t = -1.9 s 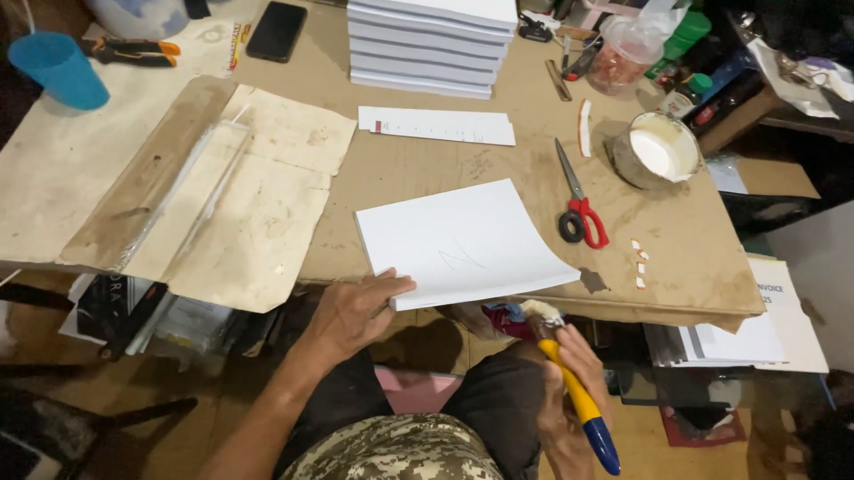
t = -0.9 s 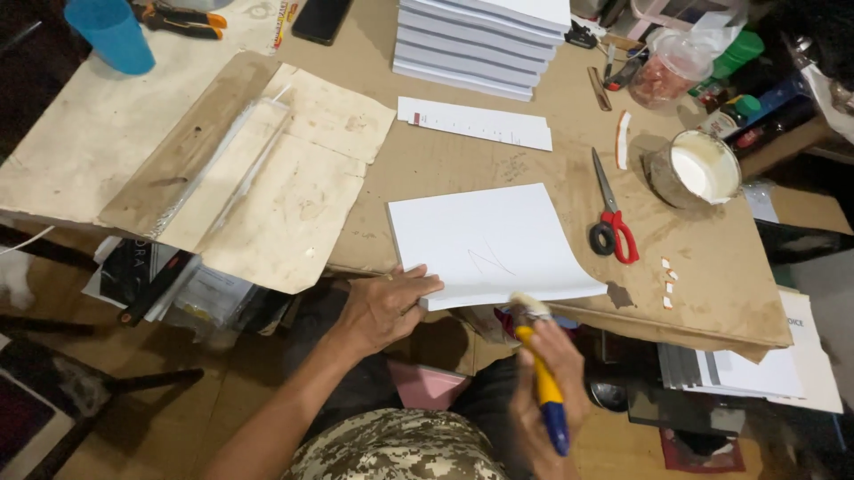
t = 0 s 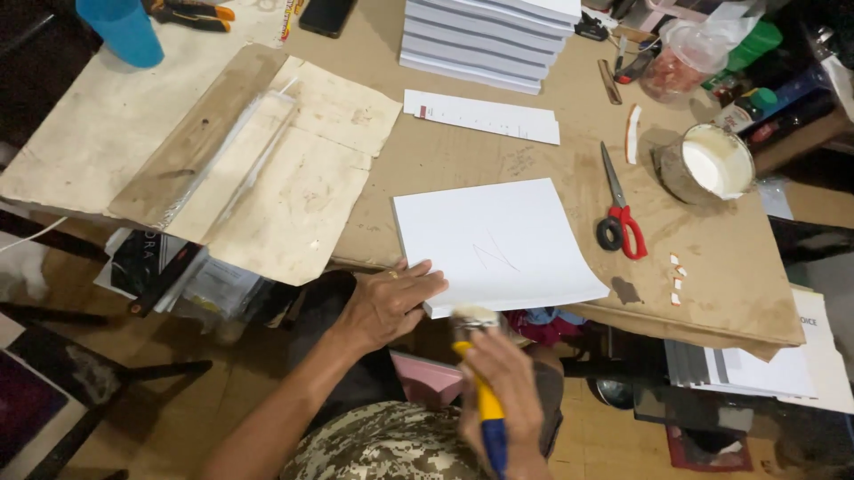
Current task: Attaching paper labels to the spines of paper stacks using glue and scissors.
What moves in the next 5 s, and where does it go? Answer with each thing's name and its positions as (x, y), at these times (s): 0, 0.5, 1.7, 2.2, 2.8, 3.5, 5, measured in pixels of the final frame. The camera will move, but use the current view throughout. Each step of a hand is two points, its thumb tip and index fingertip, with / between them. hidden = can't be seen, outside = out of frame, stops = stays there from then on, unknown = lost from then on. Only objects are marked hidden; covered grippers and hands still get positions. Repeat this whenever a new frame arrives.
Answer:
white paper stack marked N: (494, 248) (493, 248) (489, 251) (491, 249) (495, 251) (512, 263) (493, 249)
glue brush with yellow and blue handle: (486, 387) (515, 377) (622, 371) (698, 357) (736, 362) (445, 428) (656, 403)
left hand: (415, 302)/(442, 284) (419, 306)/(443, 284) (405, 299)/(431, 281) (400, 299)/(426, 277) (414, 300)/(426, 274) (461, 326)/(475, 310) (403, 297)/(429, 277)
right hand: (464, 370)/(468, 350) (498, 360)/(506, 345) (604, 354)/(605, 342) (698, 352)/(686, 344) (740, 349)/(729, 342) (416, 421)/(426, 398) (648, 397)/(643, 371)

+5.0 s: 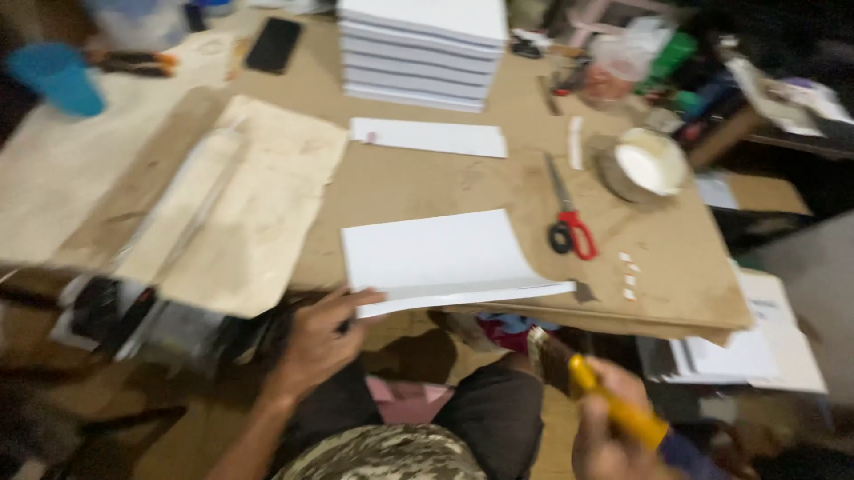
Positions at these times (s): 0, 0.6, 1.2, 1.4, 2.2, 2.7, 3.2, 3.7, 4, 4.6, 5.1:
white paper stack marked N: (444, 263) (468, 280) (467, 276) (471, 277) (476, 286) (447, 254) (441, 255) stops
glue brush with yellow and blue handle: (607, 397) (438, 434) (652, 422) (497, 429) (496, 469) (706, 245) (681, 221) stops
small white and orange headband piece: (623, 257) (623, 257) (623, 257) (623, 257) (623, 257) (623, 257) (623, 257) (588, 289) (567, 310) (520, 353) (511, 370)
left hand: (358, 318)/(381, 296) (445, 346)/(454, 332) (424, 328)/(438, 313) (434, 328)/(451, 319) (448, 332)/(465, 327) (350, 295)/(374, 274) (341, 289)/(371, 268) (341, 287)/(373, 264) (346, 286)/(379, 259) (529, 361)/(526, 349) (518, 370)/(523, 371)
right hand: (597, 393)/(592, 367) (415, 436)/(414, 410) (646, 423)/(673, 414) (459, 457)/(495, 426) (459, 429)/(461, 424) (718, 236)/(708, 237) (686, 270)/(695, 262) (632, 256)/(634, 231) (636, 264)/(628, 234) (534, 359)/(551, 335) (524, 383)/(540, 358)

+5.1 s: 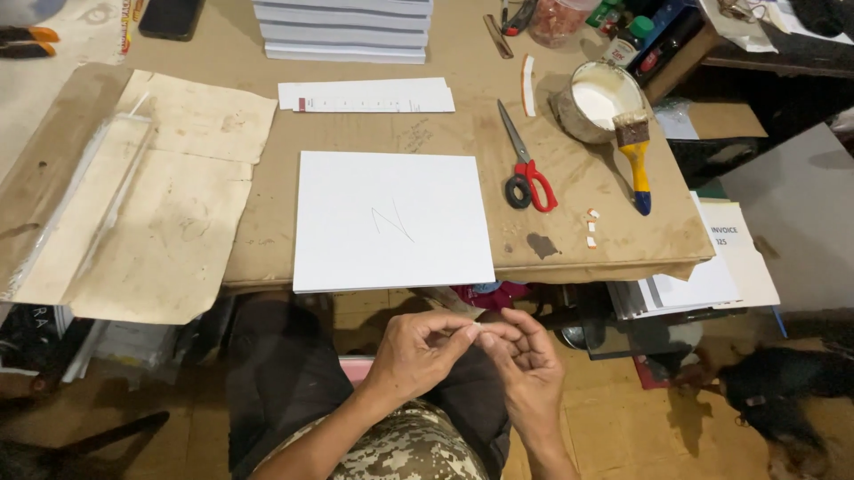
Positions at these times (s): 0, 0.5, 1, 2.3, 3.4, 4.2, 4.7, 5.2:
small white and orange headband piece: (478, 327) (495, 285) (493, 281) hidden hidden hidden hidden hidden
small white and orange headband piece: (591, 241) (591, 241) (591, 241) (591, 241) (591, 241) (537, 274) (498, 297) (464, 307)
left hand: (475, 329)/(482, 328) (456, 346)/(456, 327) (450, 352)/(454, 335) (449, 354)/(452, 338) (446, 352)/(450, 337) (454, 347)/(460, 329) (490, 313)/(499, 293) (449, 312)/(456, 313)
right hand: (487, 339)/(501, 312) (500, 293)/(524, 276) (494, 288)/(517, 274) (493, 296)/(509, 276) (486, 284)/(499, 272) (593, 245)/(593, 229) (508, 303)/(525, 285) (492, 317)/(505, 292)

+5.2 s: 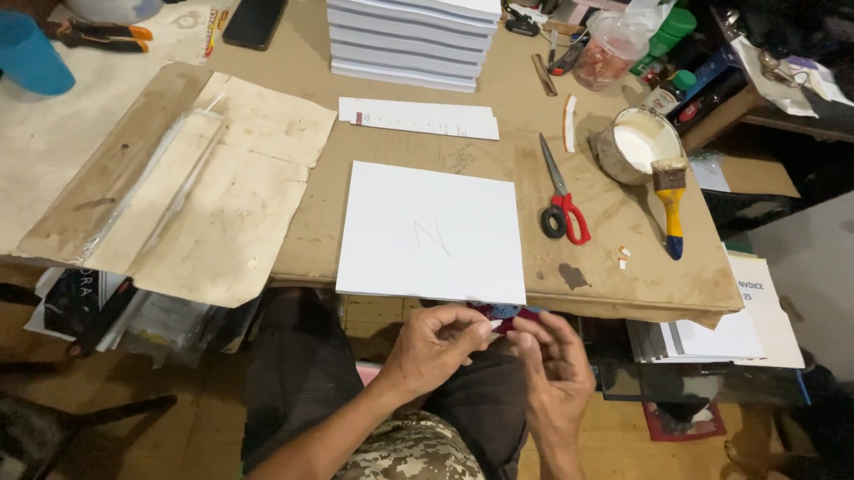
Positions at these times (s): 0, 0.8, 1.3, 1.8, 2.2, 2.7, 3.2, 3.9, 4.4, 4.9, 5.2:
small white and orange headband piece: (495, 325) (480, 334) (405, 318) (330, 294) (332, 290) hidden hidden hidden hidden hidden hidden
left hand: (487, 326)/(492, 329) (481, 346)/(475, 331) (395, 328)/(403, 324) (322, 300)/(324, 291) (329, 300)/(332, 287) (331, 296)/(331, 288) (340, 304)/(329, 284) (343, 296)/(334, 289) (357, 312)/(349, 283) (354, 305)/(347, 287) (351, 307)/(342, 288)
right hand: (527, 337)/(540, 314) (492, 337)/(508, 325) (516, 305)/(524, 289) (570, 247)/(579, 241) (576, 250)/(584, 246) (575, 251)/(583, 249) (577, 253)/(583, 250) (572, 253)/(577, 252) (543, 255)/(547, 252) (528, 264)/(547, 249) (527, 268)/(547, 248)

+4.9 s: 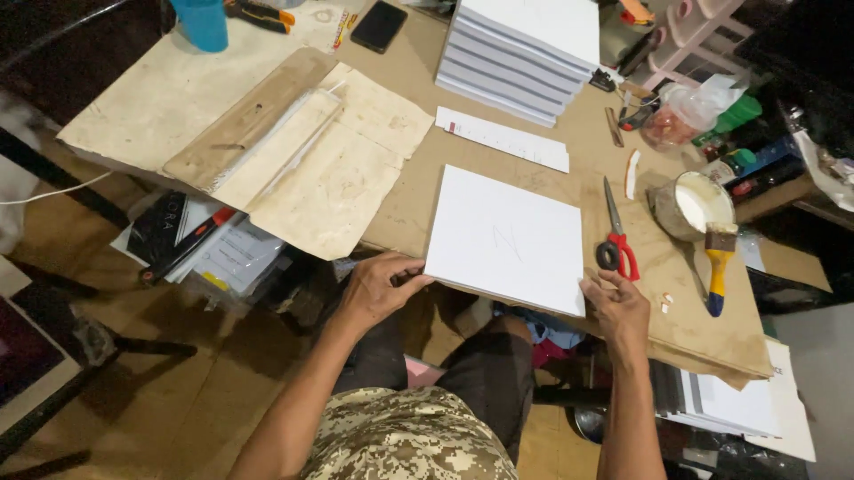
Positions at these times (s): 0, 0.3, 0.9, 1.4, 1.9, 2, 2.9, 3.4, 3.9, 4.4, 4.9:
white paper spine label with red mark: (503, 140) (503, 140) (503, 140) (513, 134) (508, 133) (512, 140) (508, 150) (507, 156) (517, 135) (497, 124) (407, 114)
left hand: (431, 278)/(426, 262) (426, 280)/(421, 262) (489, 150)/(501, 134) (497, 132)/(482, 140) (493, 124)/(482, 133) (502, 144)/(485, 130) (480, 143)/(496, 142) (481, 138)/(488, 138) (520, 130)/(525, 93) (502, 120)/(507, 126) (304, 232)/(322, 215)
right hand: (582, 282)/(599, 274) (581, 286)/(601, 273) (610, 260)/(613, 254) (616, 256)/(614, 255) (618, 255)/(614, 254) (620, 254)/(615, 254) (613, 273)/(632, 257) (557, 165)/(568, 141) (562, 127)/(551, 112) (519, 102)/(494, 118) (378, 119)/(402, 148)

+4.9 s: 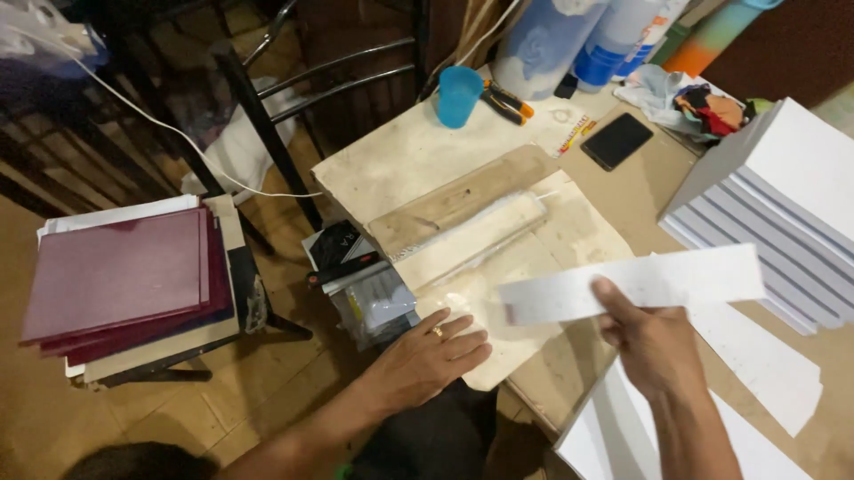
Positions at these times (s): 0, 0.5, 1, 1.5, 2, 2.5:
white paper spine label with red mark: (630, 285) (479, 236) (469, 220) (467, 233) (462, 235) (483, 239)
left hand: (460, 358)/(485, 348) (463, 385)/(457, 340) (465, 345)/(443, 270) (483, 336)/(453, 262) (490, 322)/(456, 255) (491, 329)/(464, 258)
right hand: (595, 282)/(607, 323) (467, 242)/(478, 265) (461, 234)/(473, 252) (523, 202)/(526, 203) (520, 198)/(532, 197) (693, 302)/(701, 296)

